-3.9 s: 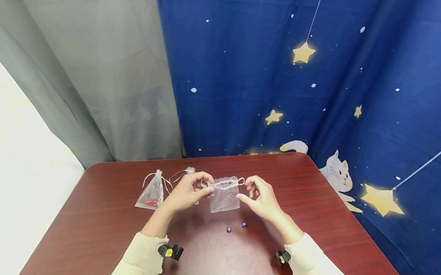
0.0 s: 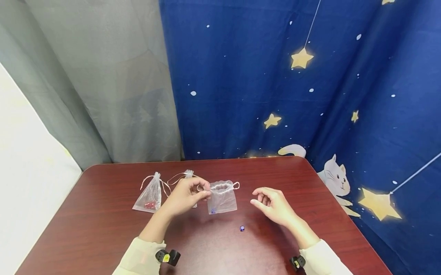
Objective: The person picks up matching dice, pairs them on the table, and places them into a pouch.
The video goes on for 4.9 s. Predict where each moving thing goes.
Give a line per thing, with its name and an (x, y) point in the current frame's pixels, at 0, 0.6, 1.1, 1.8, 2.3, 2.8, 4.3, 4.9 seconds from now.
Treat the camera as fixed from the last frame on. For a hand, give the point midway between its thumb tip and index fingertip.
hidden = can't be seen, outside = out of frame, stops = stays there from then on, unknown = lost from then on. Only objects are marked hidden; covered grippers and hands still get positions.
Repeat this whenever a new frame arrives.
small blue die: (243, 228) (243, 228) (243, 228) (243, 228) (242, 223) (243, 189) (215, 211) (218, 211)
left hand: (205, 194) (206, 196) (205, 196) (205, 196) (205, 197) (205, 197) (206, 194) (202, 183)
right hand: (248, 201) (242, 222) (241, 231) (238, 230) (236, 226) (235, 193) (218, 189) (226, 187)

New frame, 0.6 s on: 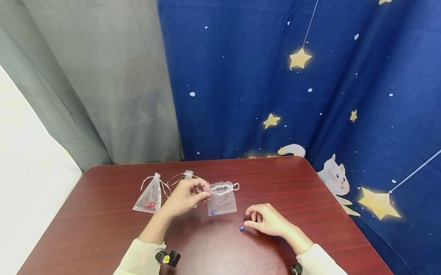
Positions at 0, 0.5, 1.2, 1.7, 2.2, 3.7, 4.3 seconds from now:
small blue die: (242, 228) (242, 228) (242, 228) (242, 223) (242, 189) (214, 210) (217, 210)
left hand: (205, 196) (204, 196) (204, 196) (204, 197) (204, 197) (205, 194) (202, 183)
right hand: (242, 222) (240, 231) (237, 230) (236, 226) (235, 192) (218, 189) (225, 186)

